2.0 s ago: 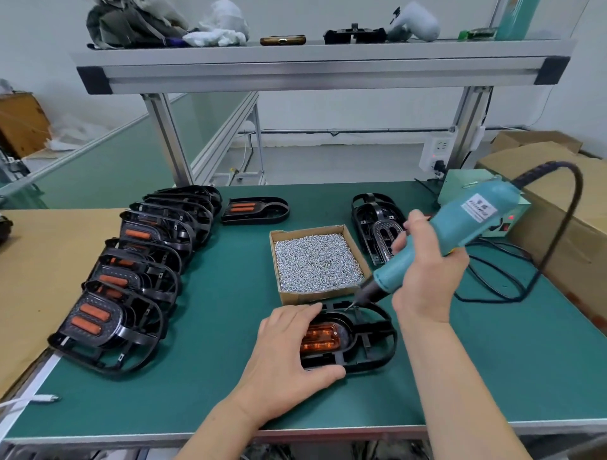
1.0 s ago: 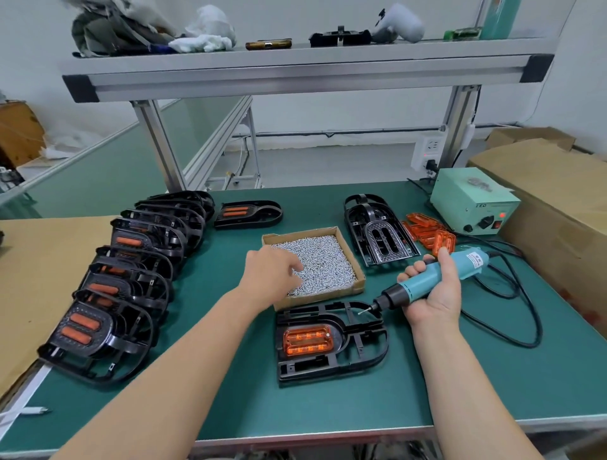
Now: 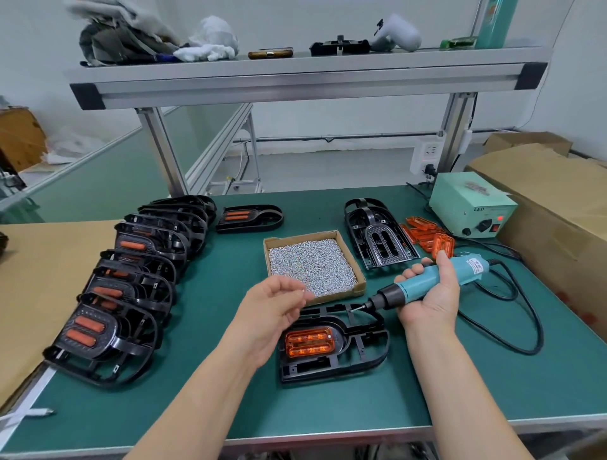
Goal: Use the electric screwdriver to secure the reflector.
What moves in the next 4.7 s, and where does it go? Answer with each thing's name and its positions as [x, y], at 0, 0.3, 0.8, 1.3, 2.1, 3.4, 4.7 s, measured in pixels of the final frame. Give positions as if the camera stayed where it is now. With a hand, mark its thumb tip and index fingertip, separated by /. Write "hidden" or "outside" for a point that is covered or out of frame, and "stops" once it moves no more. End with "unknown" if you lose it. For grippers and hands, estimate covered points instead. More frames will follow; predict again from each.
teal electric screwdriver: [432, 281] [424, 262] [428, 260] [427, 261] [423, 268] [343, 260] [330, 258]
small silver screw: [308, 291] [316, 309] [322, 310] [324, 311] [324, 311] hidden hidden
left hand: [302, 297]/[302, 289] [319, 318]/[316, 307] [326, 322]/[325, 309] [328, 324]/[326, 311] [322, 319]/[321, 316] [314, 382]/[286, 295] [314, 383]/[288, 300]
right hand: [435, 248]/[427, 262] [426, 224]/[422, 237] [422, 221]/[422, 232] [424, 221]/[423, 233] [414, 231]/[419, 245] [317, 240]/[317, 260] [300, 242]/[307, 262]

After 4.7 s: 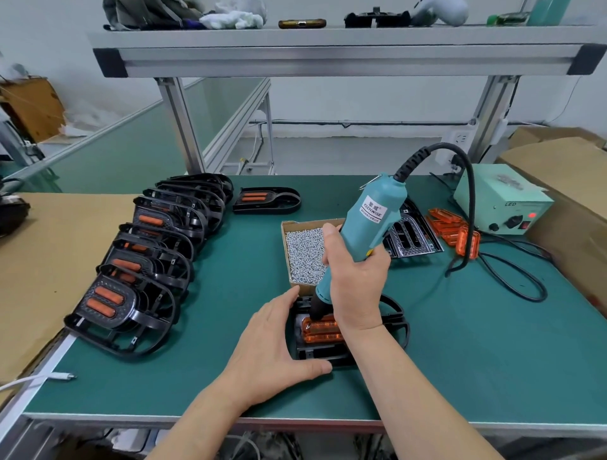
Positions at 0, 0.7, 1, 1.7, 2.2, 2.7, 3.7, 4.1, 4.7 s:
teal electric screwdriver: [357, 245] [350, 244] [363, 247] [367, 252] [374, 256] [369, 251] [450, 281] stops
black bracket with orange reflector: [348, 332] [348, 332] [350, 331] [349, 332] [350, 332] [348, 331] [350, 332] [354, 332] [361, 311]
left hand: [331, 370]/[308, 285] [329, 369]/[303, 286] [329, 370]/[309, 289] [328, 366]/[302, 287] [329, 366]/[302, 286] [330, 365]/[301, 287] [329, 368]/[305, 290] [354, 370]/[343, 348] [342, 310]/[337, 301]
right hand: [326, 227]/[332, 247] [317, 232]/[324, 249] [330, 229]/[333, 243] [332, 239]/[335, 245] [334, 256]/[342, 252] [332, 270]/[325, 259] [467, 250]/[451, 258] [463, 251]/[447, 257] [472, 253]/[450, 257]

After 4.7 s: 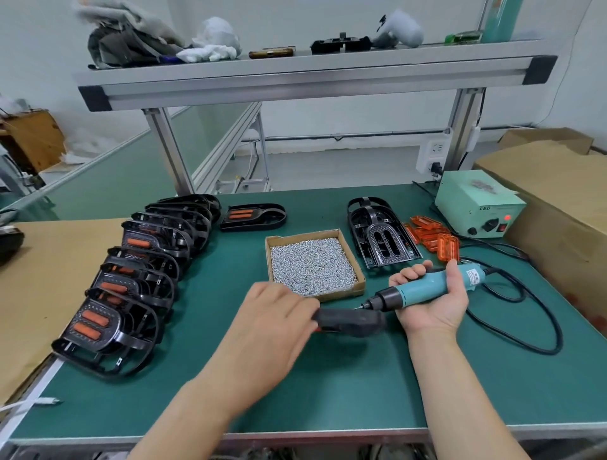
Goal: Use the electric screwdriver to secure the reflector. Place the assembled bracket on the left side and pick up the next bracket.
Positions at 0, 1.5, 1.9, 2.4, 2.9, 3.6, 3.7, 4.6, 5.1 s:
teal electric screwdriver: [427, 287] [423, 279] [413, 286] stops
black bracket with orange reflector: [332, 321] [288, 306] [286, 307] [273, 269] [256, 211] [254, 213] [256, 216] stops
left hand: [315, 320]/[312, 312] [292, 344]/[290, 340] [283, 339]/[286, 340] [262, 294]/[268, 292] [249, 224]/[251, 225] [246, 232]/[255, 230] [243, 235]/[253, 231] [257, 301]/[252, 284] [256, 300]/[257, 289]
right hand: [446, 257]/[425, 262] [420, 257]/[429, 277] [407, 269]/[456, 269] [385, 271]/[384, 269] [366, 277]/[364, 278] [364, 276]/[360, 278] [364, 277]/[361, 278] [369, 277]/[366, 277] [371, 239]/[393, 224]

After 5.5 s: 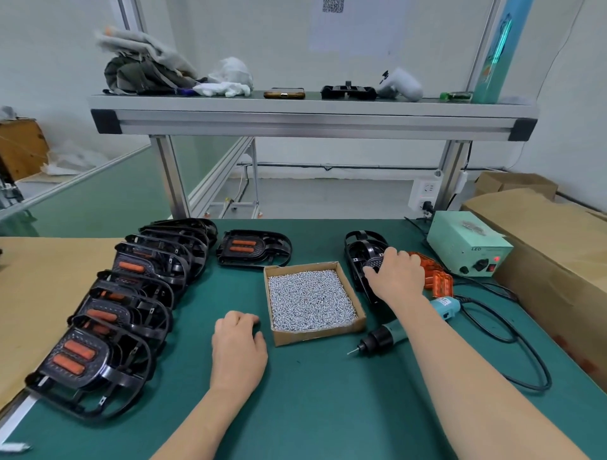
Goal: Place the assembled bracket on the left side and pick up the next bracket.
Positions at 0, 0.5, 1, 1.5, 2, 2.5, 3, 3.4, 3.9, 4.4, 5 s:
black slotted plastic bracket: [374, 265] [375, 255] [353, 270] [331, 329] [318, 343] [315, 380] [313, 378] [311, 372] stops
orange reflector: [442, 285] [442, 285] [442, 285] [442, 285] [442, 285] [442, 285] [442, 285] [444, 283] [444, 280] [404, 269] [318, 315]
left hand: [255, 330]/[256, 319] [253, 331]/[254, 320] [268, 315]/[261, 333] [281, 335]/[283, 329] [267, 336]/[271, 330] [270, 348]/[276, 342] [283, 355]/[276, 352] [283, 352]/[277, 345] [281, 348]/[281, 340] [270, 337]/[275, 337] [284, 341]/[274, 300]
right hand: [365, 264]/[389, 255] [368, 262]/[395, 246] [350, 277]/[355, 265] [317, 346]/[322, 313] [336, 340]/[342, 309] [380, 333]/[380, 318] [405, 303]/[401, 289] [428, 278]/[454, 276] [433, 283]/[451, 287] [387, 275]/[398, 261] [306, 329]/[319, 278]

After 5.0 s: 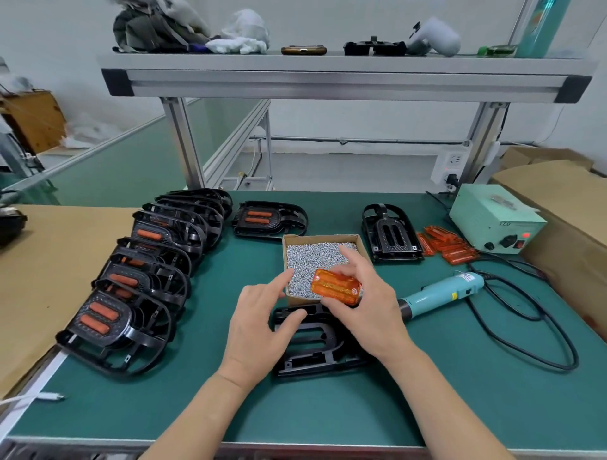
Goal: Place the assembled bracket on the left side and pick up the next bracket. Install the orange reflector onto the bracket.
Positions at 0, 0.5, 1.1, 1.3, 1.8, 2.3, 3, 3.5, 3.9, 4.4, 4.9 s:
orange reflector: [336, 286] [320, 303] [323, 297] [315, 291] [282, 302] [303, 303] [307, 300] [307, 305] [310, 306] [308, 316] [307, 330]
left hand: [301, 310]/[290, 270] [308, 312]/[300, 284] [304, 311]/[293, 287] [290, 303]/[282, 318] [269, 296]/[271, 308] [303, 311]/[294, 291] [297, 315]/[293, 285] [300, 319]/[295, 294] [302, 320]/[298, 295] [304, 330]/[301, 305] [272, 321]/[278, 320]
right hand: [323, 300]/[338, 248] [312, 315]/[319, 258] [318, 309]/[321, 261] [306, 303]/[316, 259] [293, 313]/[288, 277] [320, 304]/[309, 279] [330, 305]/[320, 281] [330, 310]/[327, 299] [333, 309]/[334, 298] [329, 312]/[330, 309] [322, 321]/[324, 323]

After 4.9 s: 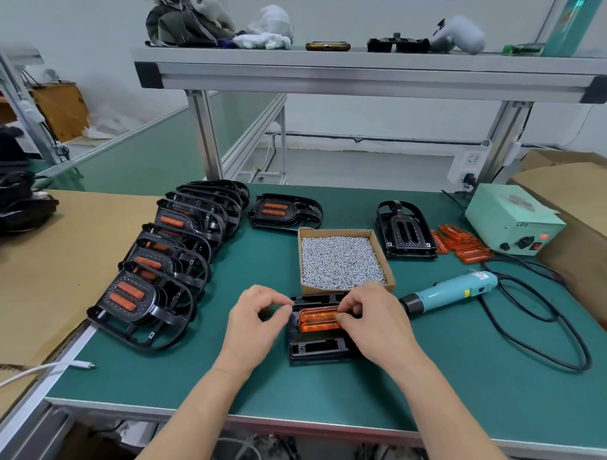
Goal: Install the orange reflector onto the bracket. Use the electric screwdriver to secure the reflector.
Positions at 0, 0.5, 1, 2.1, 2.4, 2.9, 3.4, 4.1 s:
teal electric screwdriver: [448, 293] [448, 293] [448, 293] [476, 275] [464, 270] [471, 274] [475, 269] [464, 241]
black slotted plastic bracket: [341, 328] [341, 328] [340, 328] [357, 332] [364, 327] stops
orange reflector: [321, 319] [319, 327] [317, 327] [344, 325] stops
left hand: [287, 308]/[293, 307] [300, 321]/[302, 325] [297, 323]/[302, 318] [341, 350]/[326, 314] [348, 327]/[331, 310] [348, 276]/[353, 277] [342, 258]/[346, 265] [358, 297]/[357, 286]
right hand: [336, 311]/[337, 312] [338, 319]/[336, 321] [391, 275]/[406, 280] [479, 254]/[473, 260] [466, 243]/[446, 244] [482, 249]/[452, 252] [473, 243]/[456, 248] [448, 209]/[450, 216]

